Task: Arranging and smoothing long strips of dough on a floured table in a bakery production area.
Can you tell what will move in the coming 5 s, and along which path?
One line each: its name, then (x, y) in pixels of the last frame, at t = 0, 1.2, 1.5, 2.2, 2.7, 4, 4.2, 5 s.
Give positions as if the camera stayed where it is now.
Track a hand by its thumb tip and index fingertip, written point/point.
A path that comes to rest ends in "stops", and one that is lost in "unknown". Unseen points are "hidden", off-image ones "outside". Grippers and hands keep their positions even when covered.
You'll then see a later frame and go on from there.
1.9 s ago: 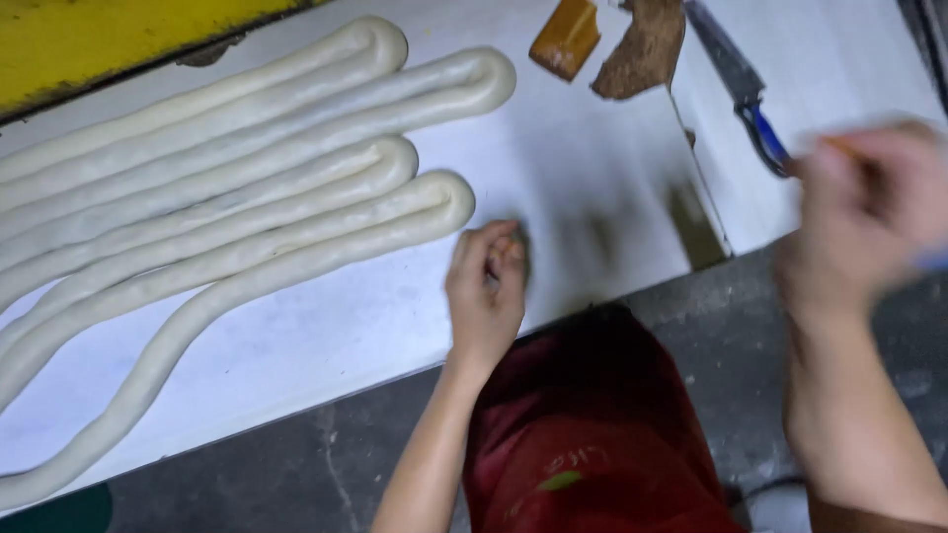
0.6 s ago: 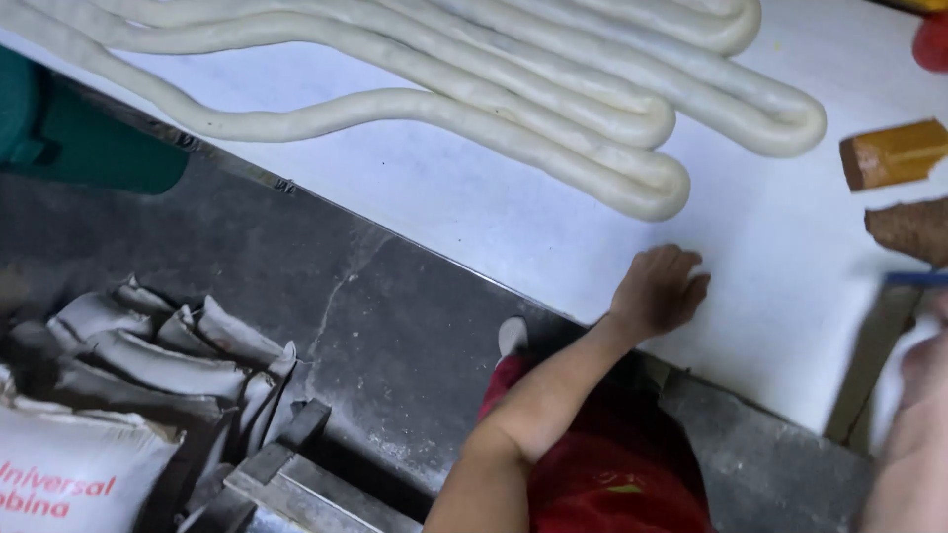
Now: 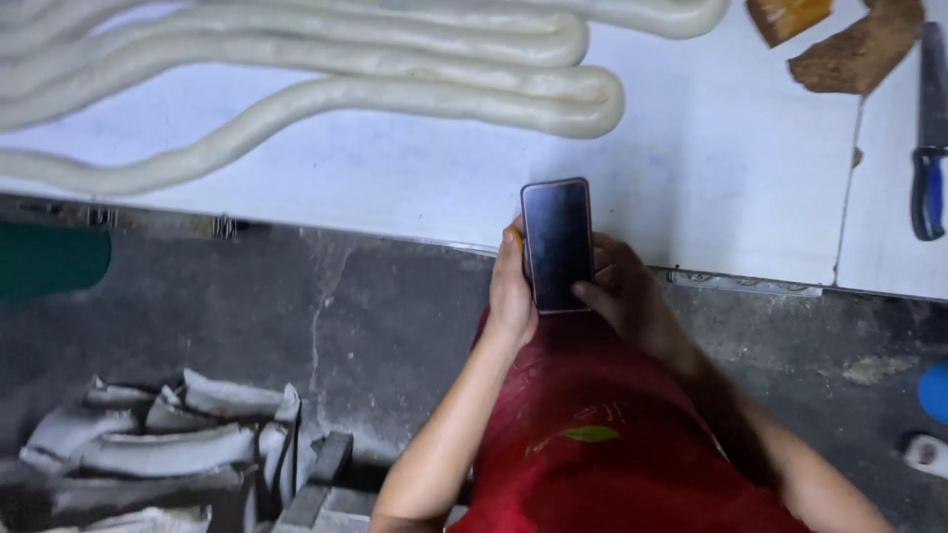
smartphone: (558, 246) (583, 229) (581, 224) (579, 219) (582, 226) (583, 235) (585, 234) (596, 230)
left hand: (510, 229)/(535, 206) (549, 205)/(572, 189) (547, 204)/(566, 182) (548, 206)/(568, 183) (550, 209)/(573, 190) (551, 214)/(575, 198) (552, 214)/(576, 196) (565, 214)/(590, 198)
right hand: (556, 286)/(579, 237) (582, 292)/(617, 227) (568, 296)/(613, 221) (575, 288)/(577, 252) (580, 298)/(623, 227) (573, 303)/(619, 238) (574, 307)/(631, 236) (592, 278)/(657, 222)

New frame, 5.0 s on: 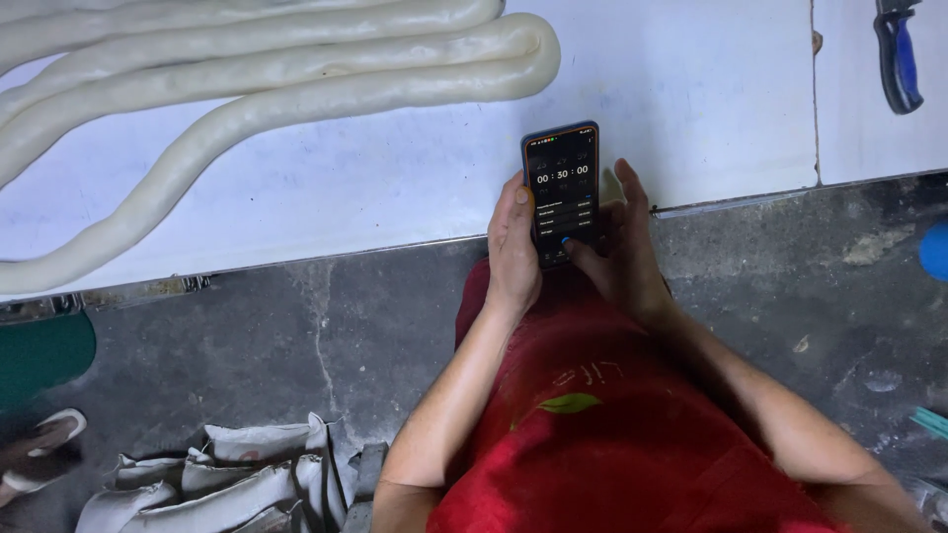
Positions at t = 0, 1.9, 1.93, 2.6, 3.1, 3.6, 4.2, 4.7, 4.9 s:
smartphone: (563, 195) hidden hidden hidden hidden outside stops
amber plastic block: hidden outside outside outside outside outside (618, 175) hidden hidden
left hand: (524, 189)/(547, 164) (647, 100)/(613, 70) (646, 99)/(611, 70) (639, 96)/(607, 75) (637, 96)/(608, 75) (636, 117)/(610, 93) (614, 206)/(591, 156) (844, 531)/(884, 458) outside

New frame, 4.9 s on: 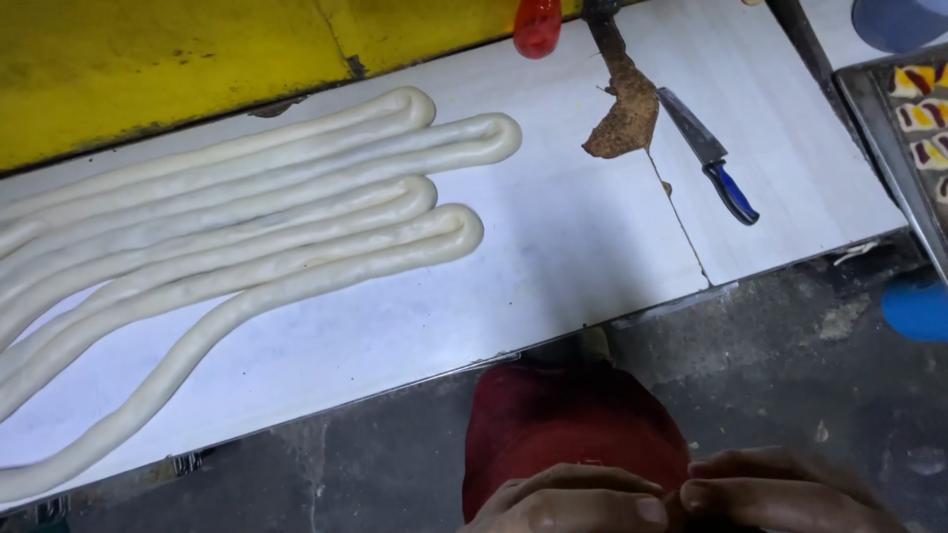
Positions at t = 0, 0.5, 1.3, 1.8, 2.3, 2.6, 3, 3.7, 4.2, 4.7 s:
long folded dough rope: (240, 308) (240, 308) (240, 308) (240, 308) (240, 308) (240, 308) (216, 394) (65, 465) (60, 463) (102, 453)
left hand: outside/(668, 498) (668, 505)/(685, 472) (503, 295)/(487, 302) (495, 332)/(477, 317) outside/(415, 527) outside (133, 450)/(97, 434) outside outside (38, 482)/(26, 437)
right hand: outside/(690, 510) (763, 488)/(706, 444) (582, 93)/(591, 111) (504, 293)/(507, 259) (475, 313)/(486, 294) (286, 421)/(290, 382) (174, 428)/(190, 386) outside outside (86, 473)/(76, 439)

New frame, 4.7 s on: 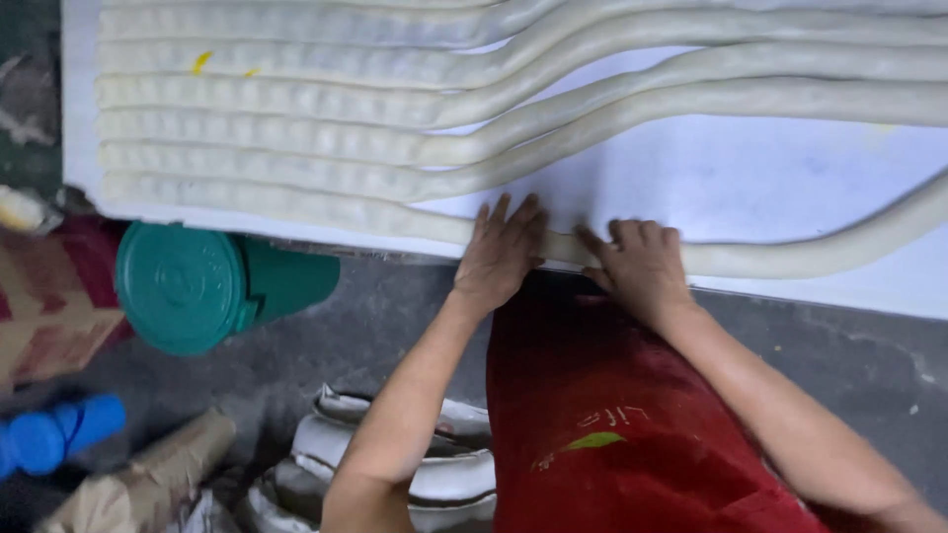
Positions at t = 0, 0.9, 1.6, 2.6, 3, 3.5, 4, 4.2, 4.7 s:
long folded dough rope: (563, 247) (644, 260) (709, 266) (806, 284) (658, 250) (664, 246) (612, 246) (588, 247) (557, 245)
left hand: (544, 258)/(546, 210) (613, 273)/(618, 216) (681, 270)/(687, 225) (772, 283)/(769, 252) (772, 266)/(772, 249) (782, 279)/(789, 250) (714, 281)/(717, 229) (688, 273)/(679, 226) (643, 271)/(635, 230)
right hand: (596, 270)/(591, 230) (660, 277)/(663, 236) (751, 289)/(763, 240) (910, 317)/(947, 283) (799, 281)/(800, 245) (838, 295)/(834, 257) (775, 210)/(785, 190) (760, 212)/(764, 201) (757, 199)/(759, 185)

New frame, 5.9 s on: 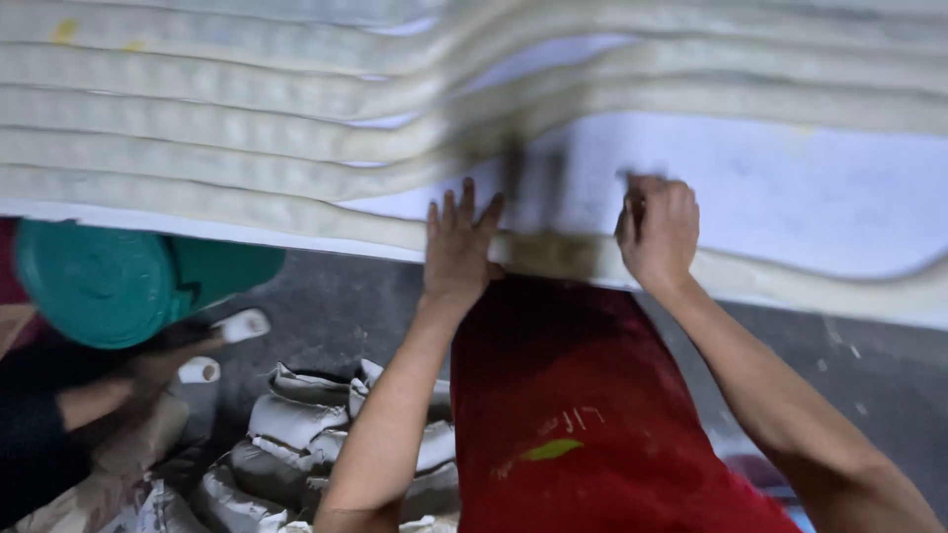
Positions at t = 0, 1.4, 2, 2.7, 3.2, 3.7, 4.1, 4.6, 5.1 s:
long folded dough rope: (548, 255) (477, 243) (482, 252) (442, 244) (522, 252) (504, 243) (380, 233) (400, 225) (456, 230)
left hand: (486, 267)/(499, 194) (464, 184)/(447, 139) (445, 191)/(418, 138) (372, 168)/(327, 113) (486, 198)/(436, 153) (464, 164)/(468, 146) (327, 179)/(278, 135) (370, 174)/(357, 137) (430, 181)/(430, 161)
right hand: (621, 200)/(630, 179) (509, 187)/(514, 178) (529, 230)/(534, 215) (529, 220)/(540, 202) (529, 159)/(528, 138) unknown

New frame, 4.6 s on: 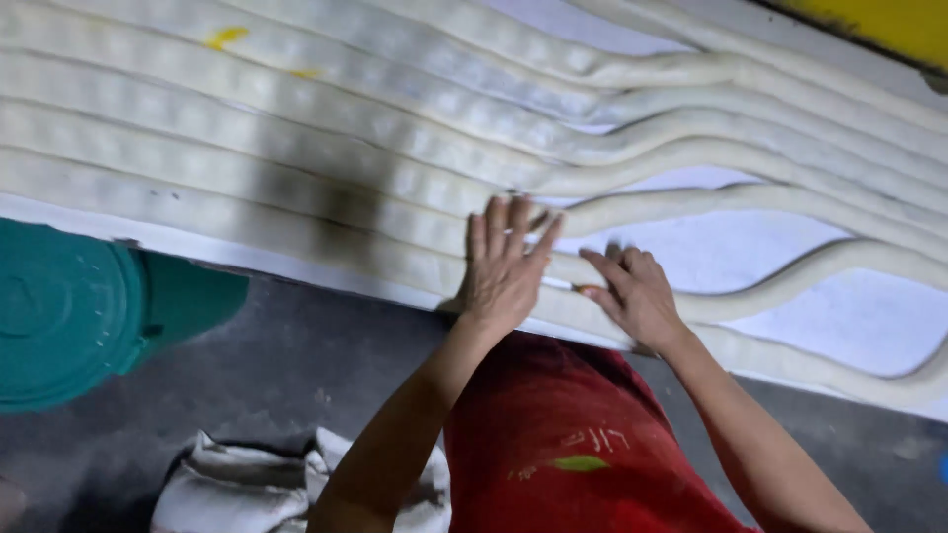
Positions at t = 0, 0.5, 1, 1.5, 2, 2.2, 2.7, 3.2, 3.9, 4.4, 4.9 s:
long folded dough rope: (563, 311) (623, 323) (697, 338) (687, 331) (736, 342) (758, 342) (670, 321) (694, 336) (714, 331) (703, 334) (673, 325)
left hand: (543, 257)/(553, 222) (611, 273)/(617, 256) (662, 288)/(664, 264) (671, 293)/(680, 272) (716, 307)/(722, 283) (746, 310)/(747, 285) (751, 309)/(768, 283) (793, 328)/(803, 302) (804, 324)/(816, 306) (829, 334)/(832, 316) (766, 317)/(776, 294)
right hand: (586, 290)/(585, 251) (639, 296)/(629, 261) (731, 317)/(745, 290) (703, 314)/(701, 276) (791, 324)/(801, 268) (807, 326)/(814, 293) (773, 327)/(773, 293) (833, 351)/(847, 302) (826, 340)/(820, 309) (838, 347)/(836, 319) (798, 276)/(805, 271)

